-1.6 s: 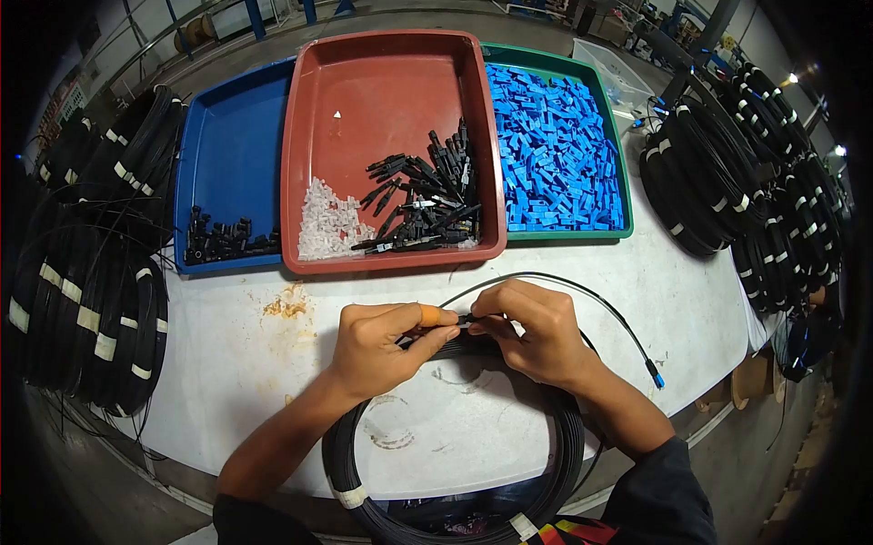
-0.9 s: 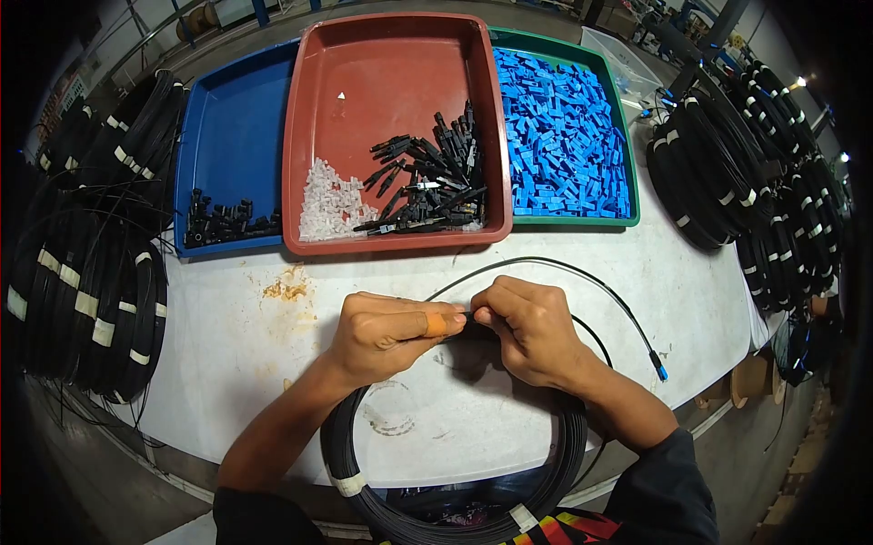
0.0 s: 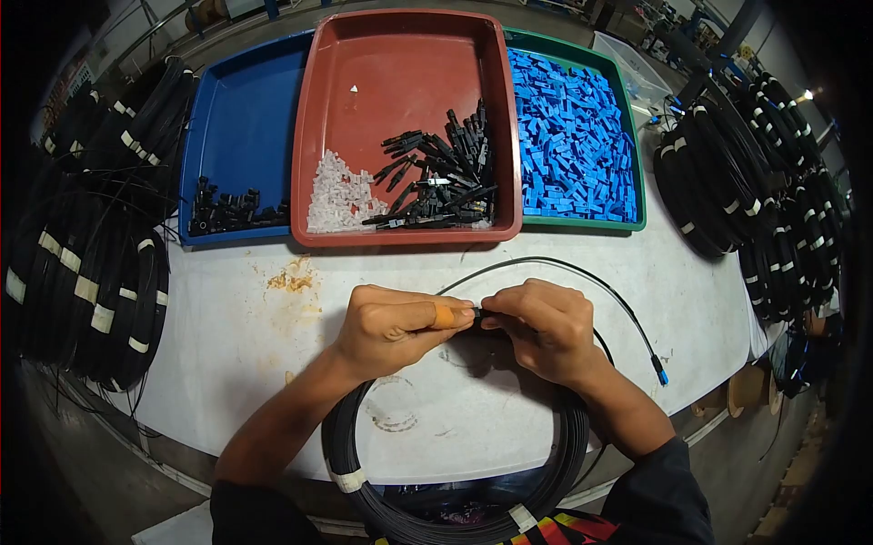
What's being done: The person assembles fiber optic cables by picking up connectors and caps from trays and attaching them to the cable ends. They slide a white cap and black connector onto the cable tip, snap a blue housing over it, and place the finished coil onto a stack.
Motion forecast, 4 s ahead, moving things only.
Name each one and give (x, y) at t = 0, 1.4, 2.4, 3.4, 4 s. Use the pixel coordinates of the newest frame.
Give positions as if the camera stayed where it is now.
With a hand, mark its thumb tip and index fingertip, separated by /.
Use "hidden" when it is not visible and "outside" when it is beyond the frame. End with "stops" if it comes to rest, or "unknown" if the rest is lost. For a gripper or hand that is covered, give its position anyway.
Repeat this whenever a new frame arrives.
coiled black fiber optic cable: (456, 436) (457, 433) (453, 430) (452, 425) (446, 412)
left hand: (463, 327)/(470, 314) (450, 315)/(450, 265) (447, 316)/(420, 293) (385, 228)/(379, 215) (333, 171)/(353, 160)
right hand: (490, 315)/(490, 306) (515, 322)/(484, 304) (512, 330)/(470, 303) (507, 323)/(473, 302) (493, 309)/(478, 290)

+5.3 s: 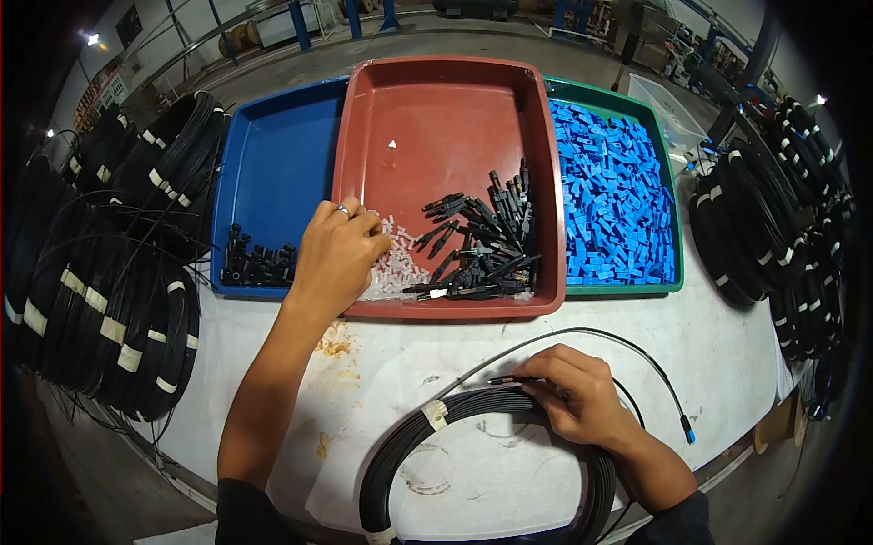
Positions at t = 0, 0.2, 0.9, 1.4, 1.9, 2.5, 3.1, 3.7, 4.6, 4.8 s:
coiled black fiber optic cable: (487, 480) (486, 478) (486, 481) (486, 482) (485, 480) (483, 479) (489, 493) (491, 508) stops
black connector body: (510, 380) (508, 381) (508, 380) (509, 380) (508, 381) (508, 381) (524, 363) (532, 380) (521, 391) (522, 389)
small translucent white cap: hidden hidden hidden hidden hidden hidden (456, 307) (506, 379) (506, 390) (508, 388)
left hand: (367, 249)/(383, 242) (368, 245)/(382, 240) (373, 241)/(373, 236) (370, 247)/(369, 239) (375, 244)/(377, 234) (381, 235)/(381, 228) (455, 304)/(443, 294) (503, 388)/(494, 369) (506, 401)/(497, 385) (504, 400)/(497, 382)

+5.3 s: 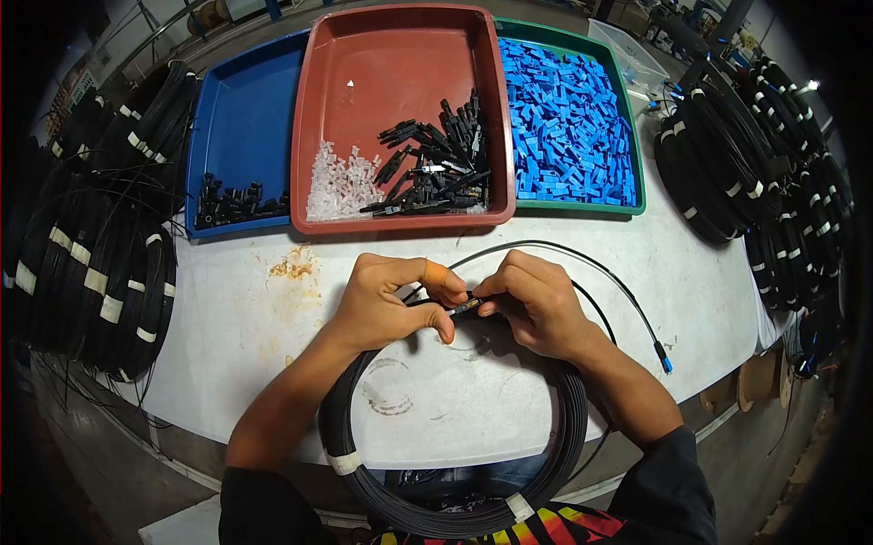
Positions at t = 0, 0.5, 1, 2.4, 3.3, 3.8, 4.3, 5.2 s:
coiled black fiber optic cable: (453, 420) (451, 420) (451, 421) (502, 381) (503, 359) (462, 410) (450, 413) (457, 409)
black connector body: (467, 305) (465, 305) (463, 303) (468, 293) (477, 287) (477, 279) (486, 272) (470, 277)
small translucent white cap: hidden hidden hidden hidden (463, 289) (466, 279) (468, 270) hidden
blue connector housing: hidden hidden hidden hidden hidden (427, 239) (421, 268) (439, 273)
left hand: (454, 318)/(459, 286) (457, 315)/(462, 286) (448, 301)/(464, 279) (513, 229)/(521, 202) (580, 138)/(596, 134) (437, 249)/(426, 230) (428, 278)/(417, 244) (458, 283)/(456, 268)
right hand: (477, 307)/(485, 295) (477, 308)/(485, 296) (477, 305)/(484, 294) (480, 296)/(483, 286) (483, 291)/(488, 279) (492, 290)/(481, 273) (489, 284)/(496, 262) (486, 294)/(479, 280)

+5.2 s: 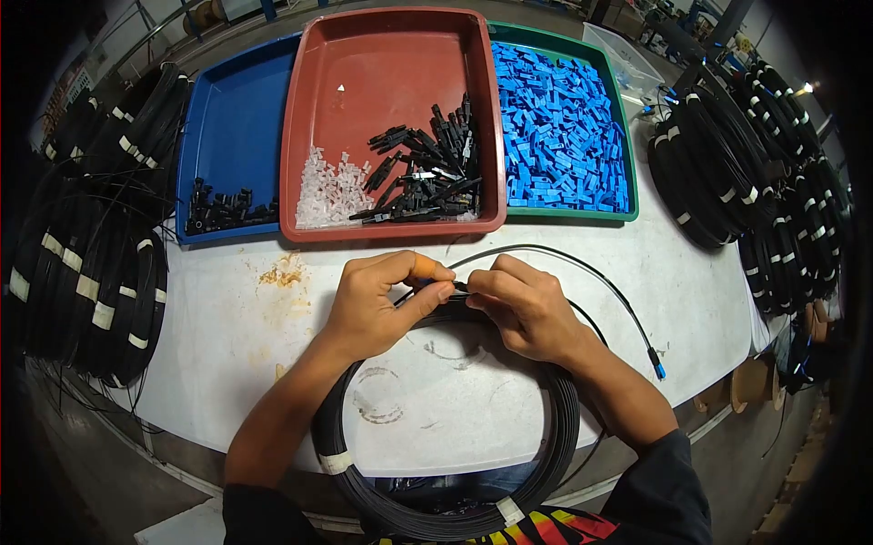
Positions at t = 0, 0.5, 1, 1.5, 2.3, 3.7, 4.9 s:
black connector body: (460, 287) (461, 287) (462, 291) (460, 286) (467, 272) (467, 293) (468, 306)
blue connector housing: (428, 283) (429, 283) (430, 282) (430, 281) (420, 284) (438, 295) (439, 310)
left hand: (447, 293)/(445, 278) (448, 292)/(445, 279) (446, 297)/(448, 281) (444, 295)/(441, 260) (435, 293)/(413, 244) (437, 302)/(429, 259) (449, 316)/(444, 267)
right hand: (476, 304)/(469, 290) (477, 303)/(464, 287) (474, 308)/(466, 291) (481, 302)/(471, 285) (498, 279)/(491, 266) (492, 295)/(491, 288) (502, 316)/(495, 308)

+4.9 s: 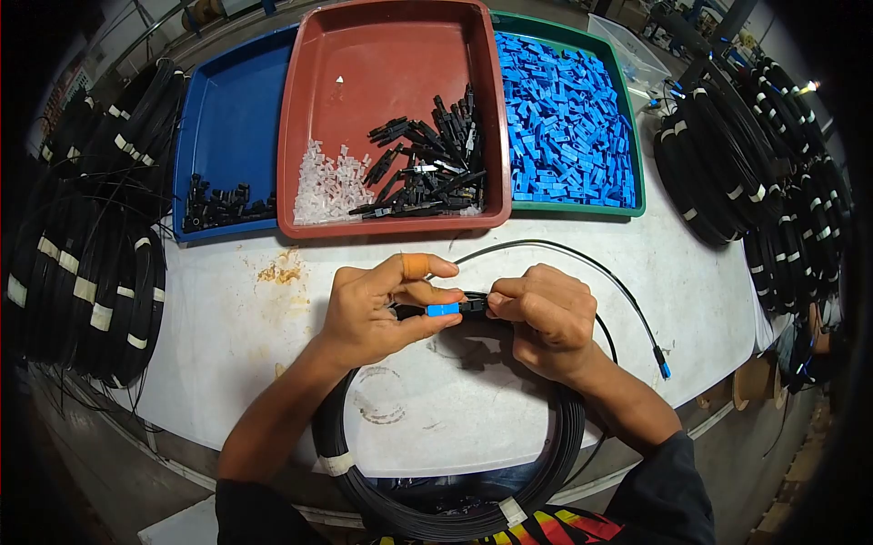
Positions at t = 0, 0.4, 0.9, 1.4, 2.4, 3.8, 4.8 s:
left hand: (452, 316)/(447, 265) (452, 315)/(453, 269) (452, 312)/(444, 269) (456, 311)/(451, 278) (459, 325)/(454, 318) (466, 325)/(465, 317) (467, 321)/(462, 314)
right hand: (507, 316)/(500, 308) (496, 308)/(490, 307) (502, 312)/(491, 301) (499, 311)/(488, 298) (494, 322)/(488, 315) (489, 319)/(490, 309) (497, 316)/(491, 311)

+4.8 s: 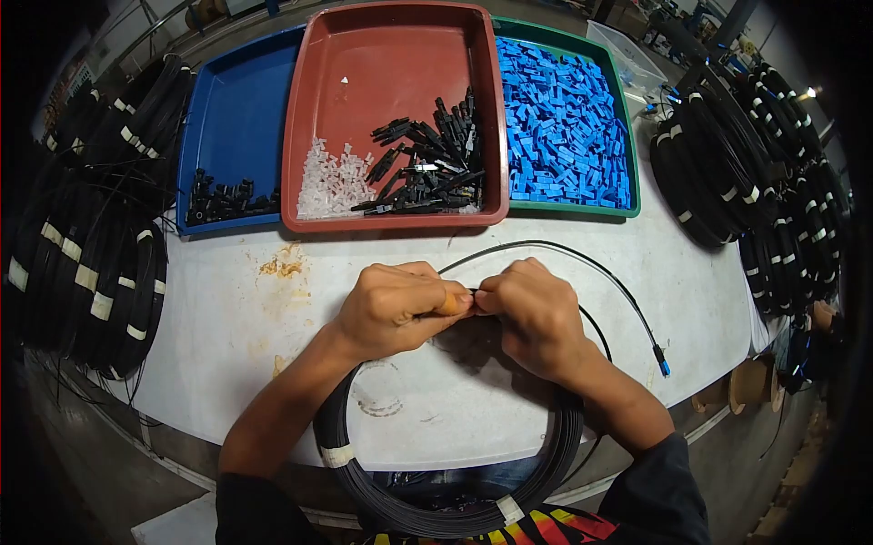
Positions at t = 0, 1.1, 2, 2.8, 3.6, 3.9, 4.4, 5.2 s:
left hand: (465, 313)/(460, 305) (464, 309)/(451, 306) (462, 312)/(462, 308) (463, 305)/(460, 295) (460, 295)/(456, 286) (463, 300)/(458, 293) (458, 295)/(452, 287) (459, 296)/(462, 285)

